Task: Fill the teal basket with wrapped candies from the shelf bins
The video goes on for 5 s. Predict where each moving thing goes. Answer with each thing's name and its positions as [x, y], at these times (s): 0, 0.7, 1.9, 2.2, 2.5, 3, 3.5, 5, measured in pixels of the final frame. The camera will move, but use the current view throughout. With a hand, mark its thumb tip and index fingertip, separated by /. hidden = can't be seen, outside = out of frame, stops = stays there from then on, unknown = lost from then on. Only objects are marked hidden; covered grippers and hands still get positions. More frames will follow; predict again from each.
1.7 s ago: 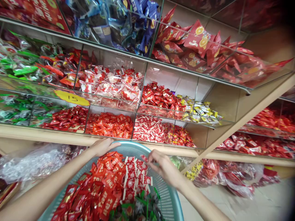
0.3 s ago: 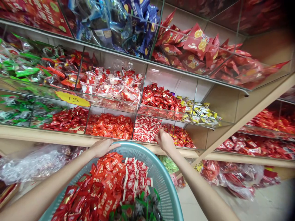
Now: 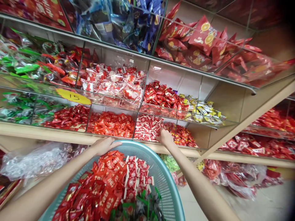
red and white wrapped candy: [159, 131] [154, 152] hidden hidden hidden hidden hidden hidden
red and white wrapped candy: hidden hidden hidden hidden [163, 131] [161, 135] [128, 164] hidden
right hand: [158, 136]/[159, 133] [156, 152]/[157, 151] [163, 139]/[163, 137] [165, 136]/[164, 132] [163, 137]/[163, 132] [159, 137]/[160, 136] [134, 174]/[133, 171] [157, 136]/[157, 135]

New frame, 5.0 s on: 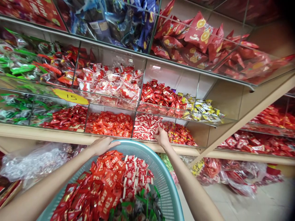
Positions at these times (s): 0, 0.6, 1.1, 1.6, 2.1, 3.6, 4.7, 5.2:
red and white wrapped candy: [157, 130] [157, 130] [143, 148] [133, 166] [135, 161] hidden hidden hidden
right hand: [156, 136]/[156, 135] [156, 135]/[156, 134] [152, 151]/[151, 152] [135, 168]/[135, 173] [139, 168]/[139, 171] [152, 137]/[156, 136] [160, 131]/[160, 129] [164, 130]/[161, 128]

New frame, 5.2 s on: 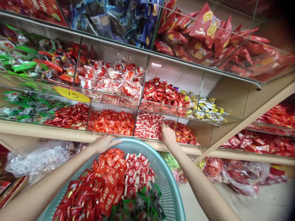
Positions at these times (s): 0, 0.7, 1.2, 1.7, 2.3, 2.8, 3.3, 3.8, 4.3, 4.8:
red and white wrapped candy: [162, 125] [165, 134] [144, 172] hidden hidden hidden hidden hidden hidden hidden
red and white wrapped candy: hidden hidden hidden hidden hidden hidden [158, 131] [161, 129] [139, 162] [137, 172]
right hand: [165, 129]/[163, 127] [166, 134]/[164, 135] [146, 179]/[144, 179] [147, 170]/[146, 169] [160, 134]/[159, 132] [161, 135]/[159, 133] [160, 136]/[159, 135] [160, 134]/[161, 134] [142, 164]/[144, 162] [140, 183]/[140, 178]

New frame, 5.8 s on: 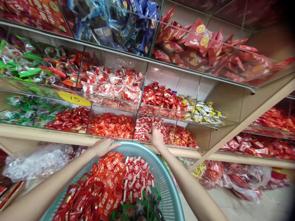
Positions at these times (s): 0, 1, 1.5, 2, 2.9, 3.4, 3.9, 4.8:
red and white wrapped candy: hidden hidden hidden [151, 132] [147, 170] [150, 175] hidden hidden
right hand: [147, 133]/[150, 133] [148, 135]/[150, 133] [148, 135]/[151, 133] [148, 135]/[151, 134] [148, 174]/[148, 171] [154, 176]/[152, 172] [154, 177]/[150, 174] [152, 137]/[150, 136]

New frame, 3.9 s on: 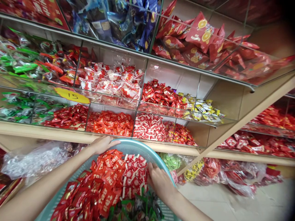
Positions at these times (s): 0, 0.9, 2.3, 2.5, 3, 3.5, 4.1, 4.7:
red and white wrapped candy: hidden [150, 130] [144, 163] [143, 165] [141, 166] hidden hidden hidden
red and white wrapped candy: hidden hidden hidden hidden hidden hidden [147, 133] [145, 152]
right hand: [153, 173]/[149, 170] [151, 135]/[149, 134] [147, 166]/[144, 162] [145, 172]/[143, 167] [143, 168]/[142, 166] [144, 133]/[148, 133] [147, 133]/[147, 136] [148, 148]/[149, 153]

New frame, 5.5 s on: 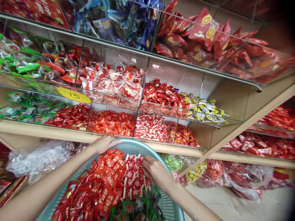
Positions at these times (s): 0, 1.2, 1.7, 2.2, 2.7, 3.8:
red and white wrapped candy: hidden hidden [146, 134] [139, 147] [131, 185] hidden
right hand: [144, 167]/[144, 171] [140, 141]/[145, 136] [144, 140]/[147, 138] [144, 151]/[146, 151] [133, 190]/[134, 187] [140, 133]/[143, 131]

